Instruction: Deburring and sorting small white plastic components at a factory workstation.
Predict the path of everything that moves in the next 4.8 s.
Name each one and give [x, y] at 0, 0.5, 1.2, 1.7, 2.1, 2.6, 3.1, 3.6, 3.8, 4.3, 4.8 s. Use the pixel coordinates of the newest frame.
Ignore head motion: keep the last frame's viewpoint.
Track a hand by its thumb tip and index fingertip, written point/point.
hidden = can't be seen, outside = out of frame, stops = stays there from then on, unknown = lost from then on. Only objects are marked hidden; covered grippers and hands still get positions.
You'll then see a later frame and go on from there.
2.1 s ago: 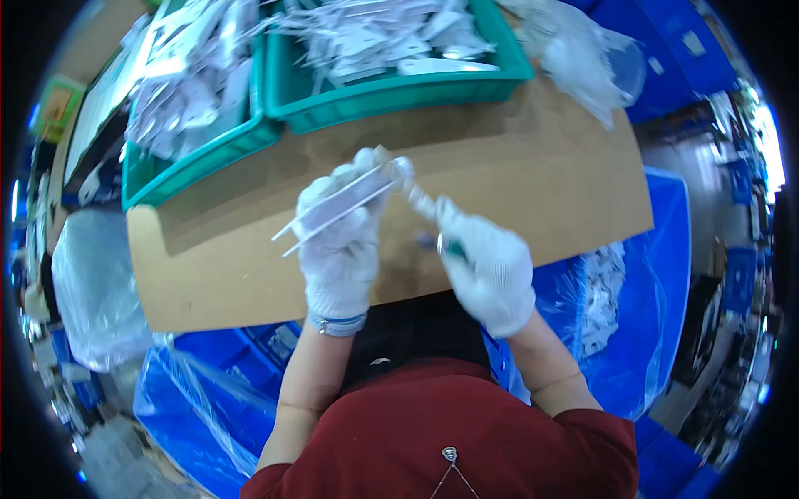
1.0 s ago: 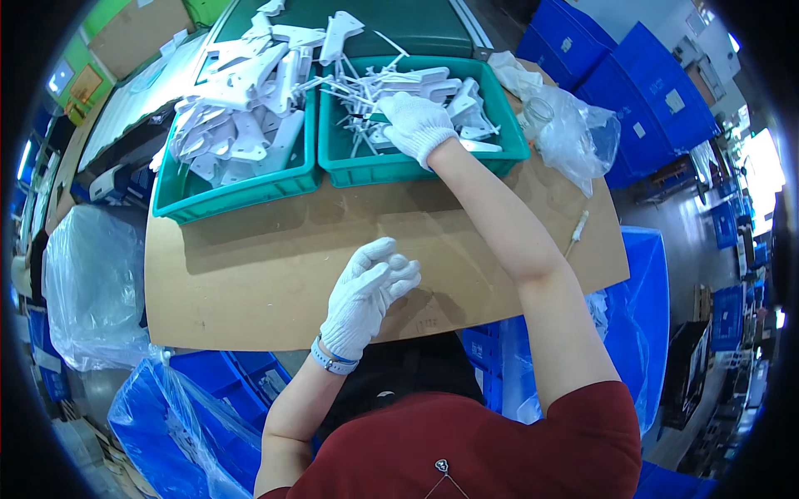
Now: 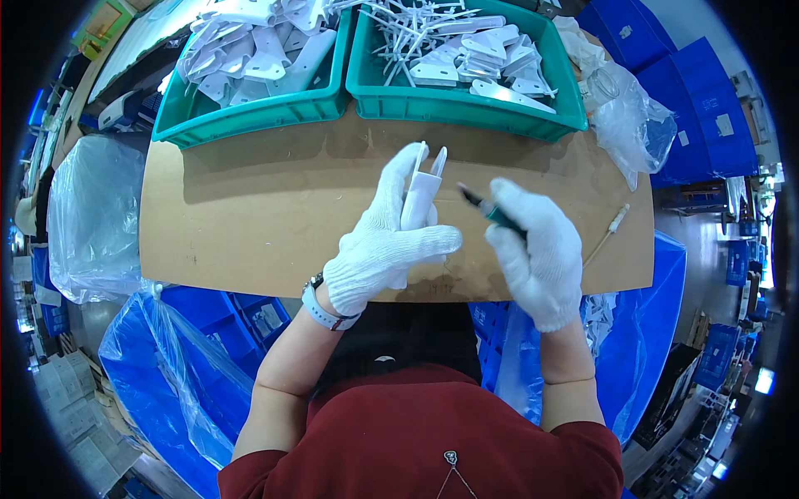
green-handled deburring knife: [494, 212] [452, 216] [607, 218] [476, 283] [529, 222] [656, 268] [500, 33] [507, 70] [475, 174] [462, 216] [449, 212]
wooden stick with cloth-wrapped tip: [607, 235] [607, 235] [615, 225] [457, 237] [520, 191] [608, 222] stops
white plastic bracket: [421, 196] [411, 182] [358, 189] [388, 199] [402, 199] hidden hidden hidden hidden hidden hidden
white plastic bracket: hidden hidden hidden hidden hidden hidden [483, 50] [470, 96] [454, 239] [423, 187] [410, 180]
left hand: [454, 245]/[417, 159] [453, 227]/[398, 148] [384, 212]/[379, 149] [405, 211]/[385, 171] [416, 213]/[408, 177] [603, 317]/[612, 298] [416, 217]/[429, 192] [413, 211]/[401, 144] [449, 227]/[445, 128] [463, 233]/[423, 140] [439, 221]/[399, 144]
right hand: [487, 233]/[501, 181] [468, 235]/[458, 198] [590, 231]/[615, 210] [471, 277]/[463, 240] [522, 224]/[527, 197] [644, 247]/[662, 225] [494, 40]/[506, 34] [498, 95]/[492, 84] [465, 205]/[447, 185] [476, 236]/[469, 189] [467, 233]/[459, 194]

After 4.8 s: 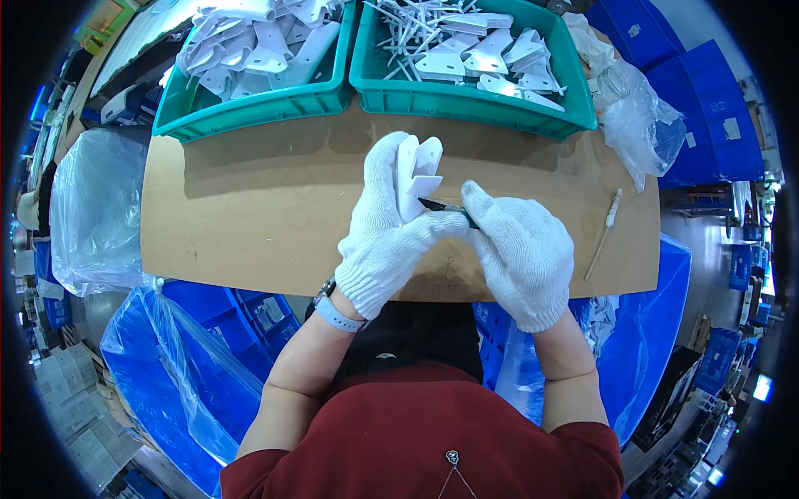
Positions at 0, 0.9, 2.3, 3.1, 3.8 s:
green-handled deburring knife: [457, 212] [537, 264] [487, 48] [479, 163] [455, 213]
wooden stick with cloth-wrapped tip: [604, 232] [519, 213] [615, 226] stops
white plastic bracket: [417, 177] [407, 198] hidden hidden hidden
white plastic bracket: [488, 54] [488, 54] [483, 60] [465, 247] [416, 179]
left hand: [446, 220]/[407, 141] [408, 217]/[397, 170] [414, 208]/[426, 183] [446, 238]/[446, 132] [458, 226]/[406, 136]
right hand: [474, 234]/[468, 194] [516, 255]/[524, 220] [480, 57]/[495, 47] [469, 207]/[455, 187] [475, 236]/[464, 198]

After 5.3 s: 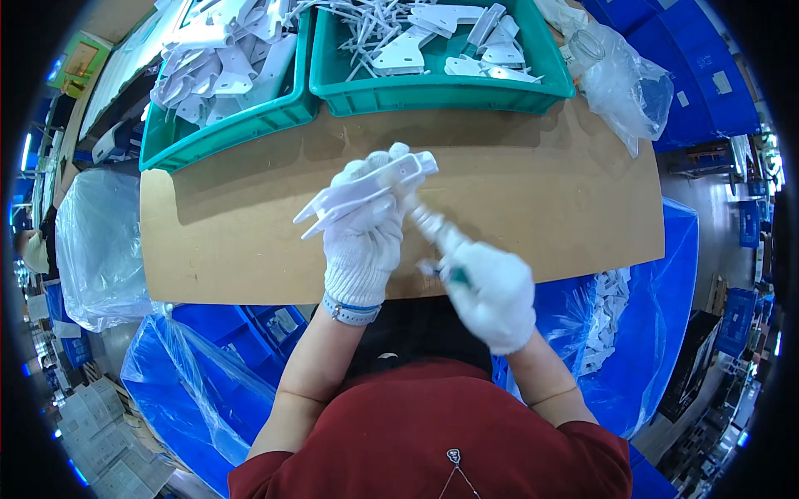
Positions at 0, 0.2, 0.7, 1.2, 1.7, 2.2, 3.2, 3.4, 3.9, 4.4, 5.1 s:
green-handled deburring knife: [452, 273] [505, 205] [662, 253] [428, 17] [500, 14] [473, 179] [476, 181] [593, 169] [458, 253] [665, 234] [469, 28]
wooden stick with cloth-wrapped tip: [446, 237] [495, 176] [583, 186] [583, 186] [583, 186] [583, 186] [583, 186] [588, 185] [446, 216] [622, 206] [622, 206]
white plastic bracket: [442, 17] [442, 17] [442, 17] [434, 7] [421, 35] [396, 198] [330, 190] [325, 208] [361, 195] [527, 225] hidden
left hand: [383, 202]/[362, 164] [400, 211]/[384, 165] [595, 302]/[613, 265] [390, 219]/[403, 184] [373, 212]/[348, 152] [443, 246]/[387, 148] [396, 216]/[355, 142] [349, 227]/[332, 167] [373, 209]/[352, 170] [536, 257]/[544, 236] [422, 222]/[430, 186]
right hand: [441, 280]/[435, 253] [502, 215]/[504, 187] [645, 222]/[660, 200] [439, 25]/[442, 16] [471, 38]/[475, 36] [464, 202]/[470, 146] [468, 204]/[477, 162] [582, 185]/[598, 161] [446, 261]/[440, 228] [653, 222]/[671, 205] [473, 34]/[474, 21]

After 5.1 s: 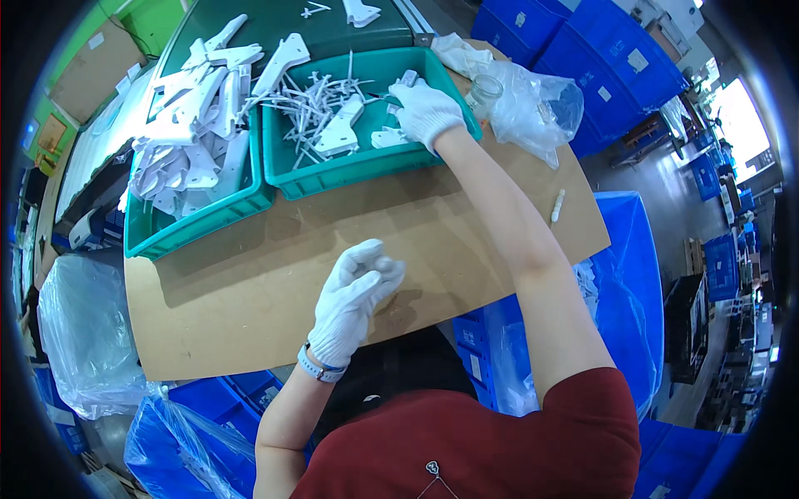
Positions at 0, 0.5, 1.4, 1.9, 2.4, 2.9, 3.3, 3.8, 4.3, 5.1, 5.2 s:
green-handled deburring knife: [393, 101] [390, 92] [400, 219] [369, 258] [442, 228] [454, 273] [431, 313] [459, 261] [609, 273] [347, 100] [350, 113]
wooden stick with cloth-wrapped tip: [554, 220] [554, 220] [554, 220] [554, 220] [554, 220] [424, 244] [401, 276] [439, 236] [485, 222] stops
white plastic bracket: [406, 84] [406, 79] [346, 243] [336, 238] [308, 248] [340, 261] [324, 267] [344, 265] hidden hidden hidden
white plastic bracket: [338, 130] [338, 130] [338, 130] [338, 130] [338, 130] [338, 130] [338, 130] [338, 130] [338, 130] [334, 124] [338, 107]
left hand: [375, 276]/[379, 246] [357, 261]/[360, 233] [386, 278]/[333, 210] [378, 265]/[315, 214] [354, 261]/[313, 215] [354, 270]/[337, 241] [327, 264]/[314, 245] [341, 266]/[329, 245] [570, 300]/[569, 281] [318, 278]/[325, 254] [311, 274]/[312, 246]
right hand: [397, 106]/[396, 93] [387, 102]/[387, 81] [393, 248]/[387, 200] [387, 271]/[366, 239] [438, 239]/[440, 203] [448, 274]/[436, 242] [412, 319]/[403, 296] [449, 262]/[449, 243] [584, 246]/[595, 231] [341, 113]/[346, 105] [351, 100]/[352, 97]

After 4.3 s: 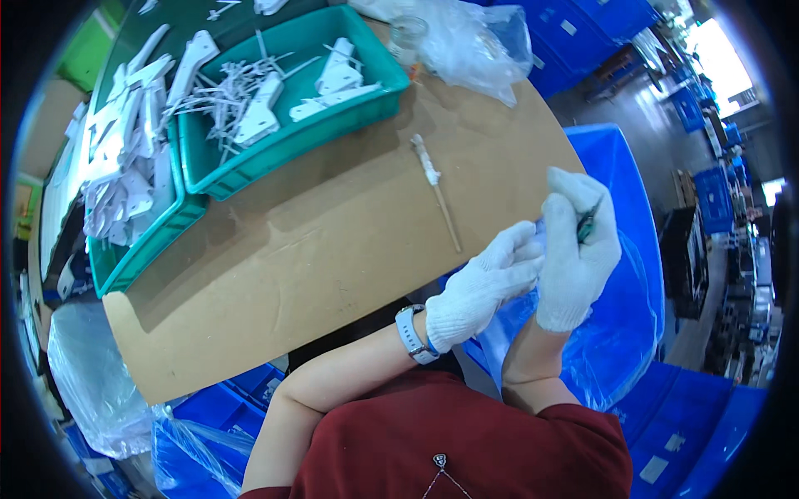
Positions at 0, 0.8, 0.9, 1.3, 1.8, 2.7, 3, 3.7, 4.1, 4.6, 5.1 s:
green-handled deburring knife: [584, 226] [265, 80] [266, 94] [278, 210] [278, 252] [385, 175] [394, 216] [545, 157] [429, 107] [291, 61] [274, 47]
wooden stick with cloth-wrapped tip: [437, 191] [437, 191] [437, 191] [437, 191] [437, 191] [386, 197] [366, 200] [465, 166] stops
white plastic bracket: [260, 112] [255, 109] [246, 92] [279, 288] [246, 243] [202, 269] [230, 263] [377, 222] hidden hidden hidden
white plastic bracket: [338, 69] [338, 69] [338, 69] [338, 69] [338, 69] [338, 69] [338, 69] [338, 69] [338, 69] [317, 75] [269, 83]
left hand: [542, 260]/[542, 235] [250, 279]/[256, 250] [241, 277]/[242, 245] [301, 280]/[244, 205] [296, 262]/[241, 204] [232, 269]/[210, 220] [245, 270]/[223, 245] [397, 235]/[392, 209] [421, 250]/[420, 215] [251, 288]/[260, 254] [266, 261]/[232, 221]
right hand: [548, 195]/[560, 174] [260, 95]/[267, 85] [259, 81]/[264, 77] [280, 249]/[274, 237] [312, 259]/[267, 232] [380, 200]/[367, 159] [391, 226]/[378, 194] [527, 156]/[540, 127] [420, 119]/[419, 91] [291, 78]/[300, 56] [263, 82]/[268, 81]

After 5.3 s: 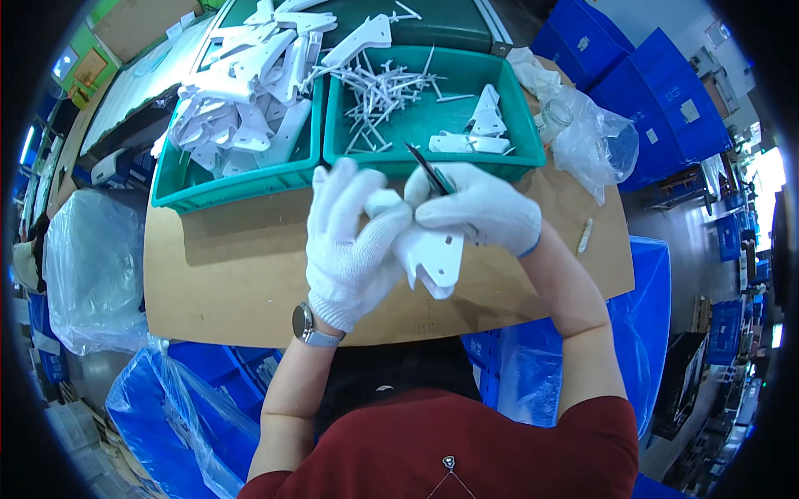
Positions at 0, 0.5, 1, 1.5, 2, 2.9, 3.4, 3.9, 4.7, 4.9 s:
green-handled deburring knife: [434, 177] [434, 253] [414, 253] [503, 233] [474, 306] [636, 276] [506, 151] [472, 94] [501, 97] [513, 124]
wooden stick with cloth-wrapped tip: [582, 247] [582, 247] [582, 247] [582, 247] [466, 271] [554, 265] stops
white plastic bracket: [427, 249] [394, 237] [389, 226] [357, 229] [393, 248] [508, 283] hidden hidden hidden hidden
white plastic bracket: [487, 114] [487, 114] [487, 114] [487, 114] [487, 114] [487, 114] [487, 114] [483, 111] [412, 124] [388, 122]
left hand: [396, 236]/[395, 207] [428, 275]/[381, 197] [414, 263]/[367, 193] [389, 248]/[362, 200] [392, 252]/[380, 226] [529, 305]/[538, 281] [462, 275]/[468, 253] [368, 261]/[375, 235] [392, 142]/[385, 122] [395, 154]/[365, 99]
right hand: [420, 212]/[412, 206] [448, 270]/[436, 231] [442, 274]/[420, 238] [493, 251]/[504, 219] [463, 306]/[462, 271] [625, 263]/[641, 248] [503, 160]/[511, 144] [472, 114]/[486, 91] [477, 109]/[493, 81] [499, 143]/[504, 114]

